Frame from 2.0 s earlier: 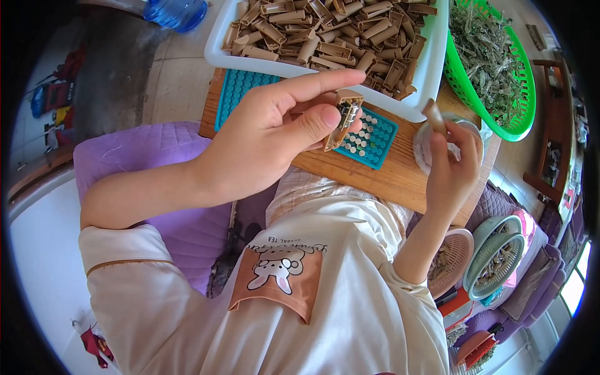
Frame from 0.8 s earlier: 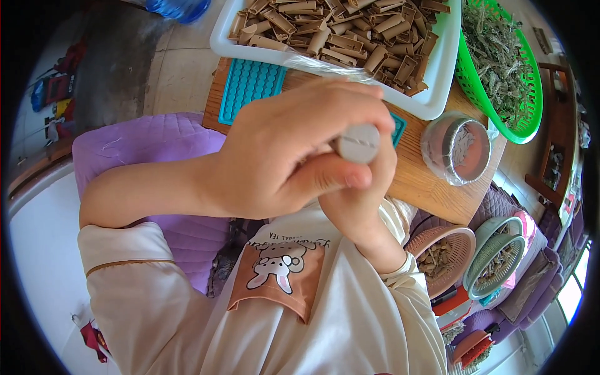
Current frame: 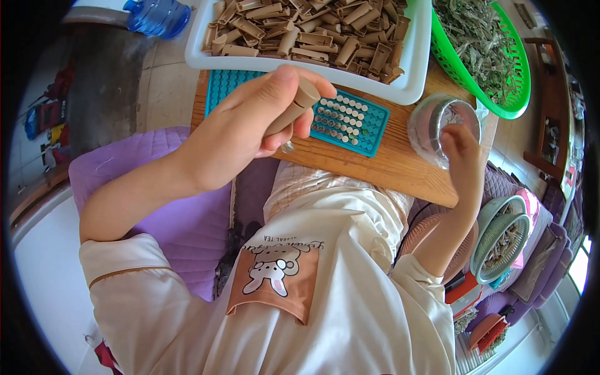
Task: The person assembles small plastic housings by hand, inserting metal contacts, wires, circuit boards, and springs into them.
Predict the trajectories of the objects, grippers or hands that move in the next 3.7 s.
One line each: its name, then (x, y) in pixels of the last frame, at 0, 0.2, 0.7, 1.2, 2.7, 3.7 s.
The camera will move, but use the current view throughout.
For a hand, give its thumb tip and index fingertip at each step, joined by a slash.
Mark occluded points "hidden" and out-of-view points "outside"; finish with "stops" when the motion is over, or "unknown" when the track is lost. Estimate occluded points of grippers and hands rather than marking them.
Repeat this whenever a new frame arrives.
brown housing half with wired light string: (290, 106) (312, 120) (305, 112) (302, 107) (315, 120) (304, 167)
brown plastic housing cover: (297, 111) (319, 124) (314, 113) (311, 107) (325, 119) (312, 165)
small clear plastic tab: hidden hidden hidden (464, 123) (338, 122) hidden
left hand: (297, 69)/(322, 98) (311, 92)/(333, 103) (303, 87)/(324, 95) (299, 78)/(322, 97) (323, 138)/(331, 123) (336, 216)/(337, 146)
right hand: (439, 138)/(440, 132) (452, 129)/(451, 122) (452, 123)/(454, 120) (465, 129)/(465, 121) (350, 104)/(359, 89) (298, 188)/(279, 163)

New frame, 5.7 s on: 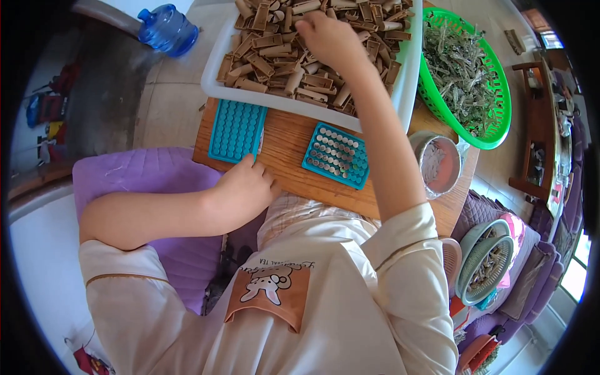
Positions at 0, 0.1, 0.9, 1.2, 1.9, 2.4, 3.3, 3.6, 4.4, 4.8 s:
brown plastic housing half: hidden (305, 20) (287, 146) (277, 171) (280, 169) (283, 169) (305, 131) (313, 135) (316, 151) (310, 127)
wire light string with circuit board: hidden hidden hidden hidden (523, 48) (541, 65) (327, 144) (331, 147) (335, 161) (314, 134)
left hand: (255, 205)/(265, 186) (256, 204)/(266, 184) (287, 112)/(301, 119) (286, 146)/(296, 152) (285, 145)/(306, 173) (289, 147)/(313, 171) (310, 154)/(315, 115) (312, 161)/(322, 119) (315, 186)/(327, 134) (311, 154)/(323, 111)
right hand: (312, 37)/(320, 24) (307, 33)/(315, 23) (437, 20)/(431, 16) (427, 10)/(437, 14) unknown

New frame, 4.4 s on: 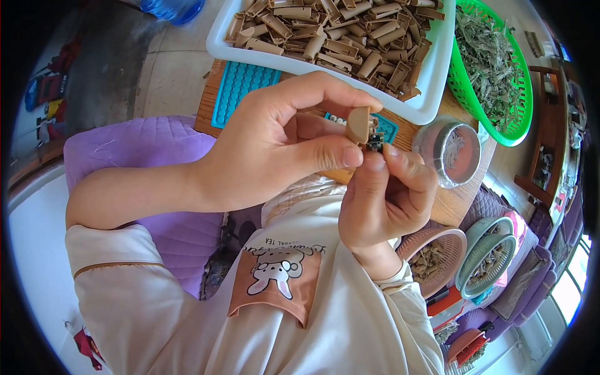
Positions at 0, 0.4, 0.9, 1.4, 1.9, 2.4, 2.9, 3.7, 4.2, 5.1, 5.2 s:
brown plastic housing half: (358, 126) (352, 95) (330, 95) (324, 89) (334, 97) (334, 112) (328, 131) (330, 158) (319, 161) (333, 167) (333, 165)
wire light string with circuit board: (375, 141) (355, 105) (332, 102) (324, 91) (333, 101) (331, 106) (325, 128) (328, 151) (318, 158) hidden hidden
silver button battery: hidden hidden hidden hidden hidden hidden hidden hidden hidden (367, 165) (349, 165)
left hand: (355, 169)/(371, 107) (355, 129)/(365, 80) (325, 77)/(342, 68) (311, 62)/(338, 60) (329, 98)/(346, 81) (334, 103)/(350, 82) (336, 115)/(348, 107) (339, 152)/(346, 139) (331, 151)/(341, 150) (336, 167)/(346, 159) (334, 170)/(344, 159)
right hand: (359, 155)/(387, 154) (343, 141)/(360, 125) (352, 136)/(382, 119) (337, 124)/(360, 93) (328, 122)/(346, 92) (338, 117)/(338, 92) (339, 135)/(336, 120) (378, 151)/(383, 146) (339, 167)/(346, 148) (361, 161)/(372, 161) (348, 165)/(358, 163)

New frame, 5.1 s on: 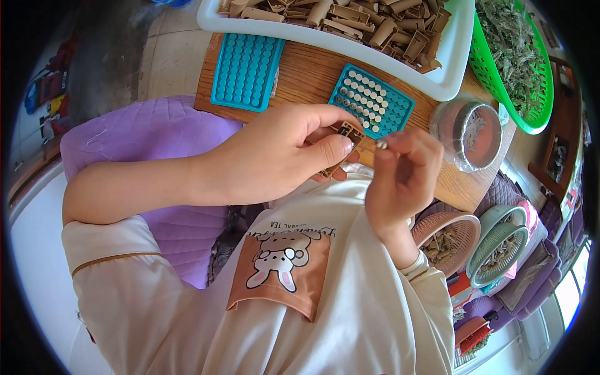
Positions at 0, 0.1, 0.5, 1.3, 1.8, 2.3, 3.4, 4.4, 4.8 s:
brown plastic housing half: (342, 146) (343, 144) (345, 151) (348, 141) (337, 142) (353, 165) (335, 93) (353, 68) (354, 88)
silver button battery: (382, 144) (361, 145) hidden hidden hidden hidden (340, 85) hidden hidden
silver button battery: hidden hidden hidden (365, 139) (343, 147) hidden (342, 79) hidden hidden
brown plastic housing cover: hidden hidden hidden hidden hidden hidden (474, 77) (373, 80) (356, 76)
left hand: (346, 148)/(358, 138) (344, 151)/(356, 137) (337, 163)/(349, 158) (341, 153)/(354, 144) (329, 154)/(341, 139) (341, 181)/(355, 171) (327, 73)/(351, 64) (358, 91)/(363, 50) (361, 111)/(365, 65)
right hand: (375, 140)/(388, 140) (360, 145)/(372, 143) (383, 138)/(392, 126) (366, 146)/(388, 141) (350, 154)/(366, 148) (354, 64)/(357, 37) (506, 93)/(480, 52) (345, 114)/(367, 79) (323, 109)/(352, 86)

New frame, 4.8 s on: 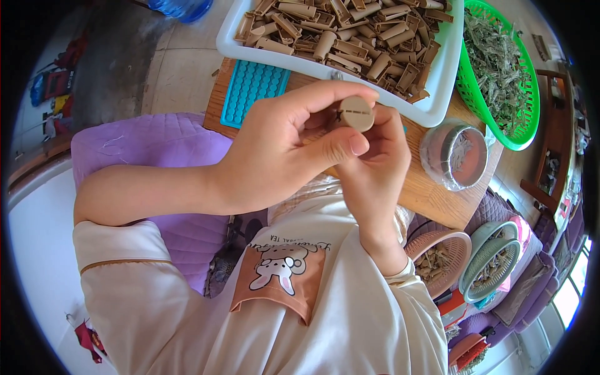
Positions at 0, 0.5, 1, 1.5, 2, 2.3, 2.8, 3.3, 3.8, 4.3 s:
brown plastic housing half: (355, 117) (354, 95) (331, 114) (339, 118) (336, 111) (341, 126) (334, 132) (331, 134) (327, 134) (367, 152)
wire light string with circuit board: hidden hidden (322, 159) (323, 167) (323, 175) (320, 185) (312, 184) (312, 186) (309, 186) hidden
brown plastic housing cover: (357, 107) (360, 88) (337, 120) (347, 120) (344, 113) (348, 128) (341, 135) (337, 136) (333, 136) (377, 154)
small clear plastic tab: hidden hidden hidden hidden (432, 137) (366, 112) (349, 117) (349, 122) (341, 119) (391, 156)
left hand: (361, 135)/(364, 98) (369, 114)/(368, 93) (345, 81)/(364, 105) (339, 89)/(357, 106) (335, 83)/(353, 104) (343, 96)/(360, 113) (339, 109)/(350, 125) (335, 109)/(347, 128) (335, 113)/(344, 128) (361, 158)/(383, 131)
right hand: (329, 133)/(353, 115) (305, 119)/(321, 105) (469, 150)/(470, 143) (457, 143)/(460, 141) (442, 135)/(441, 131) (380, 112)/(381, 109) (357, 116)/(359, 116) (355, 120)/(355, 122) (347, 119)/(349, 119) (413, 136)/(376, 129)

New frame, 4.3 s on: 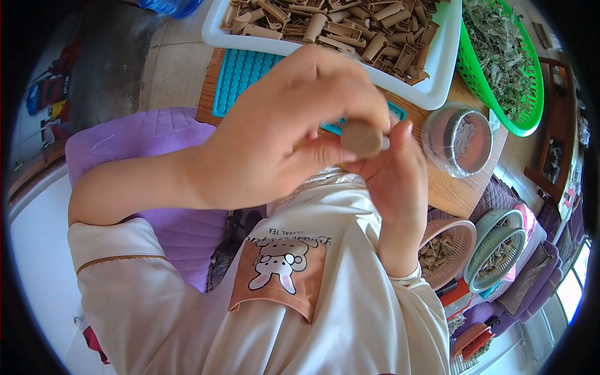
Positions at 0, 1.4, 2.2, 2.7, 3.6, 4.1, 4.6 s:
brown plastic housing half: (357, 139) (461, 203) hidden hidden hidden hidden hidden
brown plastic housing cover: (369, 141) (466, 203) hidden hidden hidden hidden hidden
brown plastic housing half: hidden hidden hidden outside (521, 16) hidden hidden
wire light string with circuit board: hidden hidden hidden hidden (503, 20) (540, 39) (558, 89)
left hand: (352, 145)/(374, 114) (277, 164)/(302, 101) (292, 122)/(311, 75) (325, 69)/(345, 34) (300, 50)/(318, 33) (294, 22)/(313, 11) (303, 4)/outside
right hand: (410, 119)/(370, 114) (459, 211)/(461, 204) (449, 37)/(450, 34) outside (497, 23)/(516, 27) unknown

